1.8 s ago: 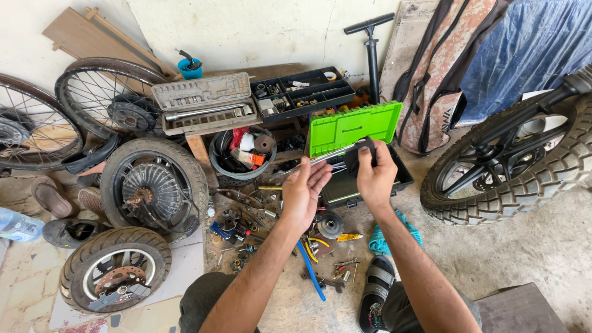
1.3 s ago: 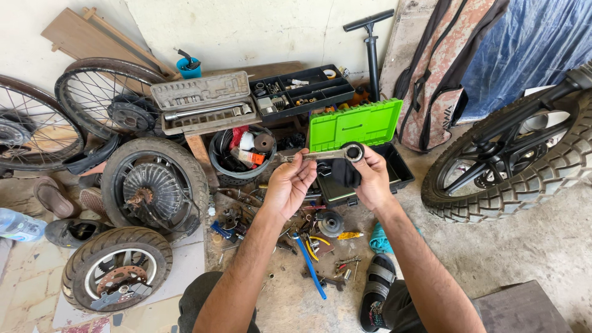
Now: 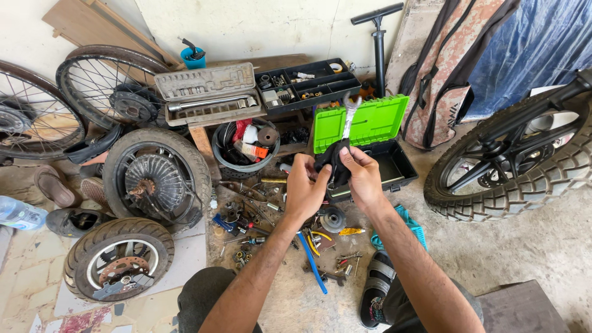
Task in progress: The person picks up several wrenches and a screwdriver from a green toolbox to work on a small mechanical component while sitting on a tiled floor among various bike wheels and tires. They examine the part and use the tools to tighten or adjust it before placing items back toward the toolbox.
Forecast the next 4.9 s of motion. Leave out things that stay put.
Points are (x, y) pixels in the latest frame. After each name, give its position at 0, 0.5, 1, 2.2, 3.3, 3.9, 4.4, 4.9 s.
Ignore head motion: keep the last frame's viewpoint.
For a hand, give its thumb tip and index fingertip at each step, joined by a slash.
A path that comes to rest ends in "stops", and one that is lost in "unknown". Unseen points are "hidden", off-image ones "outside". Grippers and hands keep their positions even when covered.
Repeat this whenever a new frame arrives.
silver combination wrench: (348, 125) (346, 141) (352, 172) (315, 167) (310, 181) (306, 195) (270, 193) (266, 178)
black cleaning cloth: (333, 163) (337, 165) (355, 157) (357, 168) (350, 188) (344, 214) (316, 222) (308, 223)
left hand: (329, 167)/(315, 166) (339, 178)/(326, 185) (344, 195)/(334, 197) (289, 173)/(288, 178) (281, 175)/(278, 182) (291, 201)/(283, 198) (270, 198)/(264, 196) (268, 180)/(262, 180)
right hand: (344, 151)/(336, 150) (348, 148)/(339, 150) (373, 141)/(360, 145) (359, 146)/(349, 151) (334, 166)/(346, 170) (323, 188)/(330, 193) (307, 205)/(312, 206) (299, 216)/(300, 214)

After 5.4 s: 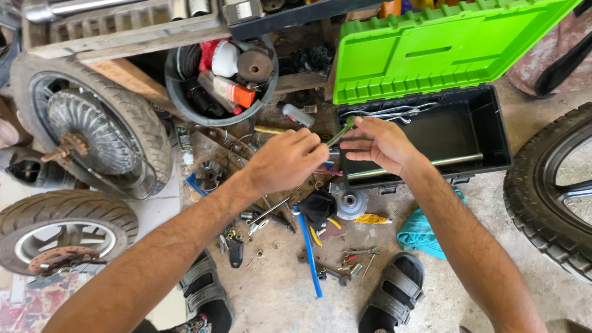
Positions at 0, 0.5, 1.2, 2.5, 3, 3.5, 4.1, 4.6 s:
silver combination wrench: (337, 137) (403, 125) (395, 111) (382, 112) stops
silver offset ring wrench: (392, 118) (392, 118) (392, 118) (370, 132) (366, 133) (373, 132) (377, 124) (377, 123)
left hand: (319, 162)/(319, 155) (382, 172)/(385, 166) (350, 152)/(357, 128) (358, 161)/(353, 136) (357, 160)/(348, 130) (342, 151)/(343, 136) (339, 135)/(339, 134) (339, 134)/(337, 135)
right hand: (360, 118)/(351, 125) (400, 115)/(395, 112) (400, 115)/(398, 111) (359, 131)/(355, 125) (363, 132)/(359, 123) (391, 133)/(389, 126) (399, 125)/(406, 120) (398, 121)/(411, 112)

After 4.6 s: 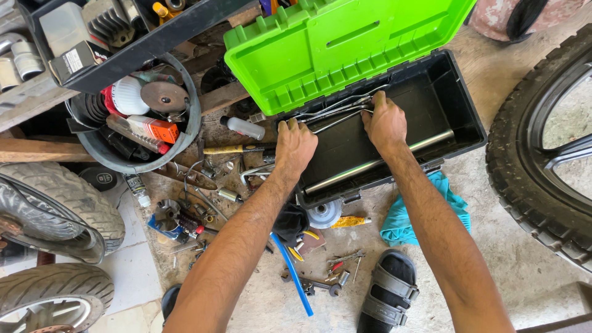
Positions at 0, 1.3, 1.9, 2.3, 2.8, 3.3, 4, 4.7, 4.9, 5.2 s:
black cleaning cloth: (290, 222) (290, 222) (290, 222) (290, 222) (290, 222) (290, 222) (305, 215) (313, 206) (321, 207) (326, 244)
black plastic bracket: hidden (202, 304) hidden hidden hidden (221, 282) (231, 267) (249, 239) (253, 234) (255, 230)
left hand: (300, 140)/(298, 141) (241, 185)/(237, 181) (247, 215)/(243, 211) (252, 219)/(249, 215) (255, 228)/(253, 220) (224, 278)/(234, 253) (234, 266)/(230, 254) (253, 242)/(255, 233) (255, 237)/(257, 228) (259, 232)/(259, 220)
right hand: (363, 113)/(375, 101) (268, 196)/(271, 193) (278, 182)/(270, 170) (279, 169)/(271, 157) (278, 175)/(279, 164) (271, 197)/(267, 186) (284, 222)/(275, 212) (310, 225)/(301, 206) (323, 223)/(317, 206) (310, 202)/(299, 186)

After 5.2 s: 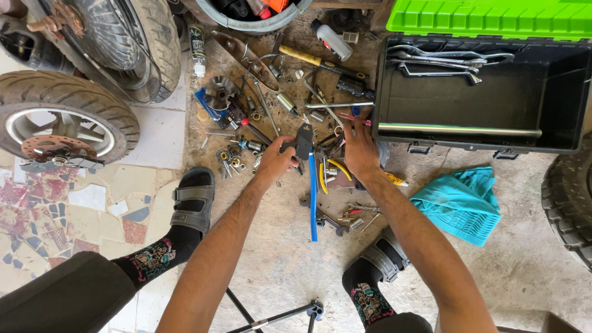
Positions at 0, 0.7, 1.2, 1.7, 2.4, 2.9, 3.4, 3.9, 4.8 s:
black plastic bracket: (301, 142) (304, 145) (299, 142) (293, 130) (204, 178) (46, 286) outside (0, 307) outside
red and white toothbrush: (356, 119) (362, 125) (342, 136) (325, 136) (276, 154) (241, 196) (226, 201) (221, 218) (204, 196)
left hand: (293, 150)/(294, 140) (297, 155)/(298, 143) (293, 153)/(293, 142) (289, 142)/(290, 131) (249, 141)/(264, 130) (219, 152)/(234, 128) (181, 115)/(195, 84) (220, 135)/(238, 110) (205, 118)/(227, 80)
right hand: (347, 145)/(345, 125) (349, 137)/(348, 117) (340, 147)/(346, 141) (337, 140)/(340, 143) (306, 144)/(317, 154) (292, 169)/(303, 178) (285, 186)/(295, 189) (286, 188)/(297, 182) (286, 154)/(296, 138)

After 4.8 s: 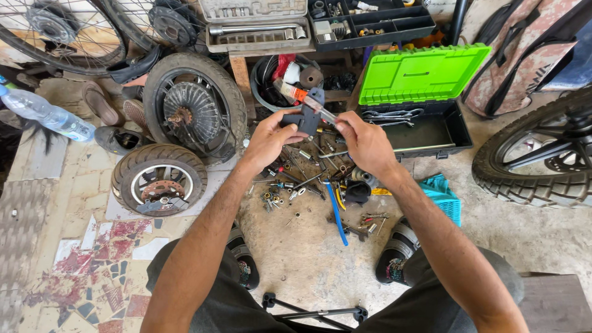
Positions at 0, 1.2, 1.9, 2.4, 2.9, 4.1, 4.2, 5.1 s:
black plastic bracket: (308, 113) (298, 111) (286, 115) (291, 116) (281, 95) (300, 98) (303, 109) (304, 100)
red and white toothbrush: (331, 117) (322, 111) (307, 119) (316, 110) (314, 115) (346, 108) (341, 112) (350, 104)
left hand: (294, 126)/(302, 111) (283, 121)/(292, 108) (289, 121)/(285, 109) (283, 116)/(288, 108) (275, 97)/(278, 102) (291, 104)/(291, 95) (293, 105)/(293, 97) (291, 100)/(291, 100)
right hand: (341, 123)/(342, 120) (334, 116)/(335, 110) (317, 132)/(316, 126) (323, 122)/(324, 116) (323, 123)/(324, 118) (335, 111)/(331, 102) (329, 116)/(324, 107) (344, 103)/(341, 97)

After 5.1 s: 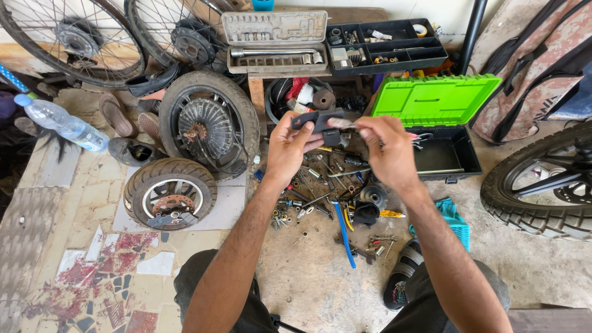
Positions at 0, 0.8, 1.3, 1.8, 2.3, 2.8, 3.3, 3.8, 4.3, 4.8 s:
black plastic bracket: (322, 124) (305, 124) (308, 125) (308, 125) (315, 137) (316, 137) (312, 130) (316, 134) (314, 132) (319, 135)
red and white toothbrush: (368, 130) (355, 132) (367, 129) (369, 133) (357, 155) (366, 167) (363, 142) (371, 143) (366, 143) (376, 138)
left hand: (310, 124)/(310, 123) (299, 122)/(299, 117) (303, 123)/(302, 116) (306, 124)/(301, 113) (317, 141)/(305, 123) (314, 142)/(306, 127) (306, 132)/(305, 115) (312, 135)/(310, 122) (310, 132)/(308, 120) (315, 134)/(313, 122)
right hand: (363, 130)/(360, 124) (354, 135)/(352, 126) (364, 136)/(355, 124) (365, 139)/(355, 127) (360, 154)/(352, 160) (359, 155)/(354, 170) (364, 146)/(357, 143) (364, 144)/(363, 136) (365, 144)/(363, 137) (369, 143)/(365, 133)

